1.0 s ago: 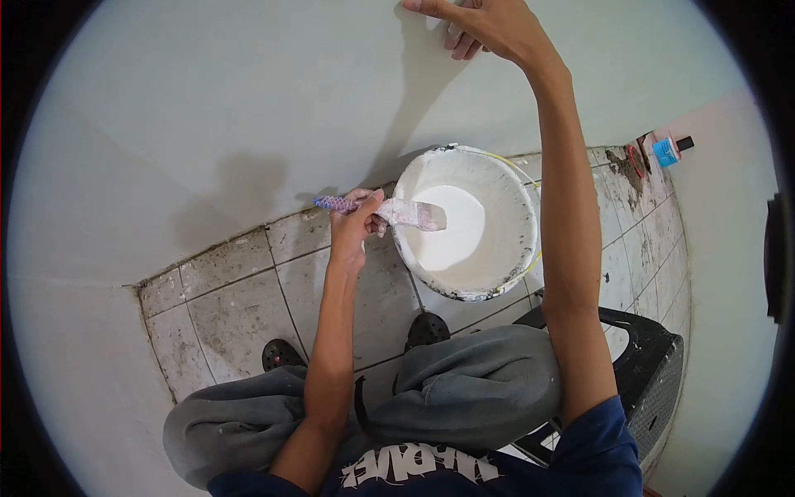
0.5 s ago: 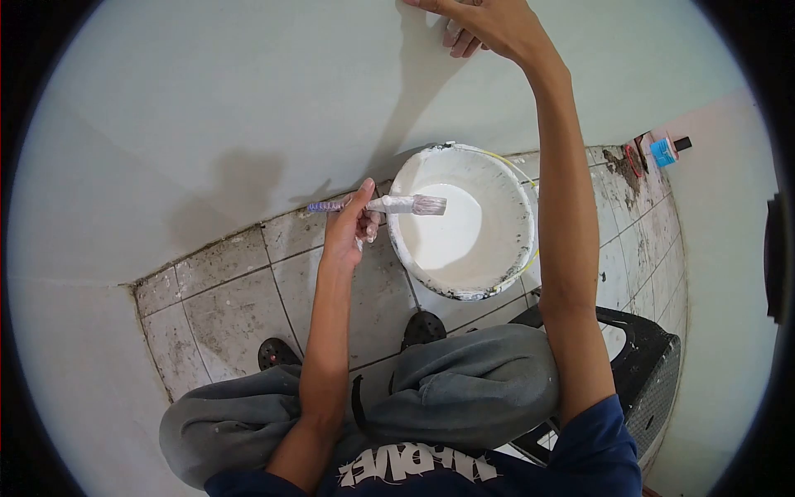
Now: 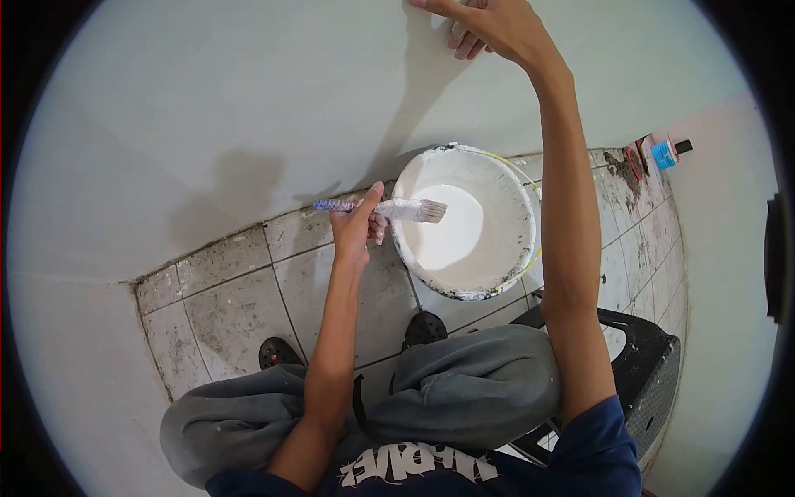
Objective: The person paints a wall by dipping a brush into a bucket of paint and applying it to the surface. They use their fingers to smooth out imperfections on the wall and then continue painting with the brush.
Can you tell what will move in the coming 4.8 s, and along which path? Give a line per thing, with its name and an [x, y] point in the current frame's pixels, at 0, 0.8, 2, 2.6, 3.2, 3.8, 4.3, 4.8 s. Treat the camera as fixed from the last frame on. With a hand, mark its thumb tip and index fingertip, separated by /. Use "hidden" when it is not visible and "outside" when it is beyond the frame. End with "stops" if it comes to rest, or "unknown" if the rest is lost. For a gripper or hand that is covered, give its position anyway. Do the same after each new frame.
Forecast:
paintbrush with purple handle: [383, 207] [389, 203] [384, 197] [384, 207] [367, 189] [314, 151] hidden hidden
left hand: [382, 187]/[376, 203] [373, 185]/[383, 200] [346, 179]/[376, 212] [359, 177]/[382, 205] [358, 181]/[366, 186] [275, 162]/[298, 158] unknown
right hand: outside/[466, 40] outside/[466, 41] outside/[468, 39] [415, 1]/[464, 40] outside outside unknown

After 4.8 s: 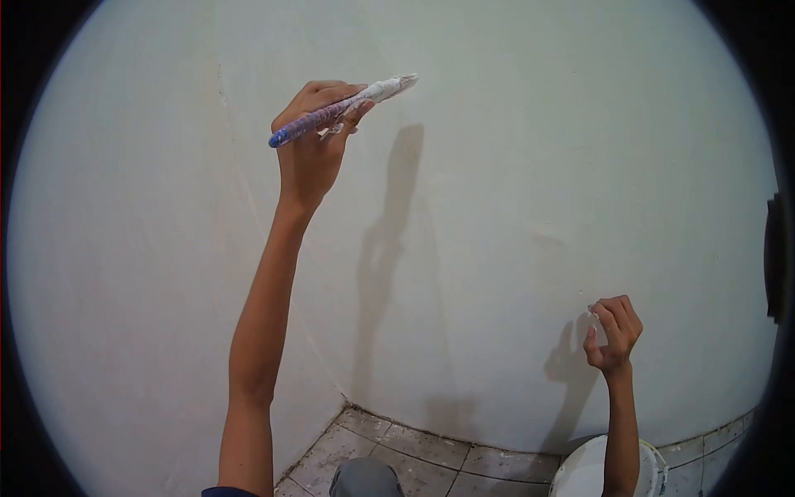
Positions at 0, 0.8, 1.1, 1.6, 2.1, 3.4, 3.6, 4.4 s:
paintbrush with purple handle: [348, 107] [364, 101] [368, 117] [420, 292] [375, 158] [443, 373] [414, 266] [416, 302]
left hand: [370, 100]/[368, 87] [372, 99]/[375, 82] [376, 117]/[375, 102] [420, 296]/[428, 283] [380, 155]/[387, 154] [437, 372]/[454, 364] [415, 263]/[423, 257] [417, 298]/[428, 290]

